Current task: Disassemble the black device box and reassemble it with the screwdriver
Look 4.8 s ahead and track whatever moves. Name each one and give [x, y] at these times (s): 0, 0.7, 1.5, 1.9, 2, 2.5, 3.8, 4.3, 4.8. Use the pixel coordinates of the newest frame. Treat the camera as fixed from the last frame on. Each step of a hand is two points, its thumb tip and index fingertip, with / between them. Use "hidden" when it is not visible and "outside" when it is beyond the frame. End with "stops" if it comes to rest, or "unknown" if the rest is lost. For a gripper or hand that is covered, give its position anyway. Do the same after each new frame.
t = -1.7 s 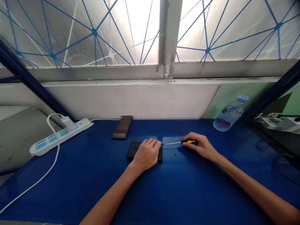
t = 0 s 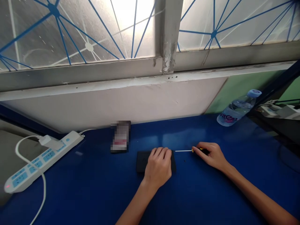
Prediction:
black and yellow screwdriver: [195, 151] [193, 149] [191, 147] [192, 145] [192, 145] [191, 144] [189, 145] stops
left hand: [168, 156]/[172, 157] [168, 157]/[171, 158] [169, 151]/[169, 152] stops
right hand: [194, 149]/[197, 155] [194, 151]/[195, 151] [192, 149]/[192, 148] [192, 147]/[195, 149] [193, 145]/[196, 150] [193, 146]/[194, 147] [193, 142]/[194, 146] [193, 141]/[194, 144] [195, 145]/[194, 145]

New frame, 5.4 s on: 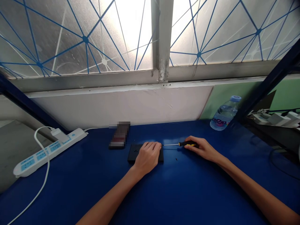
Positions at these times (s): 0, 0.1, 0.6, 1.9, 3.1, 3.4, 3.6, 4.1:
black device box: [146, 154] [146, 154] [146, 154] [146, 155] [146, 147] stops
black and yellow screwdriver: [181, 144] [181, 144] [182, 145] [182, 145] [180, 138] [183, 137] [180, 140] [179, 140]
left hand: [159, 148]/[162, 149] [160, 148]/[162, 149] [160, 148]/[163, 149] [161, 149]/[163, 149] [160, 140]/[162, 140] stops
right hand: [186, 146]/[185, 145] [186, 146]/[184, 145] [186, 147]/[187, 146] [186, 148]/[186, 147] [180, 137]/[181, 140] [183, 136]/[185, 141] [180, 138]/[183, 142] [180, 139]/[182, 143]

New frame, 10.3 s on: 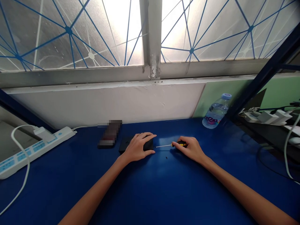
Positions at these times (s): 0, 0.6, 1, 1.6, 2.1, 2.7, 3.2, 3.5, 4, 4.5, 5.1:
left hand: [154, 152]/[156, 136] [154, 151]/[156, 136] [154, 151]/[157, 137] [154, 151]/[157, 137] [154, 151]/[157, 137] [154, 151]/[157, 137] [154, 151]/[157, 137] [154, 151]/[157, 138] [154, 151]/[157, 138] [155, 152]/[155, 135] [145, 148]/[145, 136]
right hand: [173, 143]/[176, 147] [173, 144]/[176, 147] [176, 148]/[179, 144] [175, 148]/[178, 144] [175, 146]/[177, 145] [175, 142]/[177, 144] [175, 142]/[178, 144] [175, 146]/[178, 143] [175, 143]/[177, 146] [175, 143]/[176, 143] [175, 139]/[177, 141]

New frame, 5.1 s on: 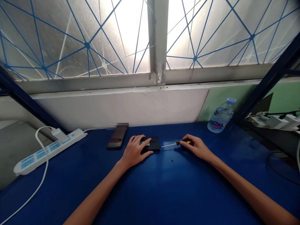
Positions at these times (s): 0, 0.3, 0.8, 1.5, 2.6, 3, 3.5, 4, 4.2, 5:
right hand: [181, 142]/[183, 143] [180, 140]/[182, 142] [181, 141]/[185, 146] [183, 143]/[186, 150] [182, 149]/[185, 147] [182, 150]/[186, 148] [182, 148]/[186, 146] [182, 149]/[186, 147] [182, 150]/[186, 147] [182, 146]/[184, 147]

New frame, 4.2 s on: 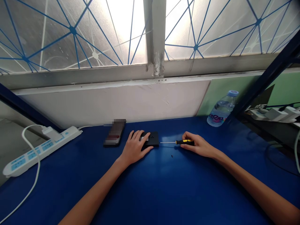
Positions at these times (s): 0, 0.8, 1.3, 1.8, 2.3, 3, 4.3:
black device box: [143, 140] [143, 140] [143, 141] [143, 140] [143, 140] [144, 141] [148, 146]
black and yellow screwdriver: [178, 142] [177, 142] [177, 141] [177, 141] [178, 142] [185, 137] [190, 141]
tiny black screw: hidden hidden hidden hidden hidden [166, 142] [172, 151]
left hand: [151, 147]/[150, 134] [151, 147]/[150, 134] [151, 146]/[150, 134] [151, 146]/[150, 134] [151, 147]/[150, 134] [147, 147]/[150, 134] [136, 144]/[147, 140]
right hand: [181, 146]/[185, 143] [181, 142]/[183, 143] [181, 143]/[183, 142] [181, 145]/[183, 141] [180, 144]/[182, 142] [187, 136]/[186, 138] [189, 133]/[191, 140]

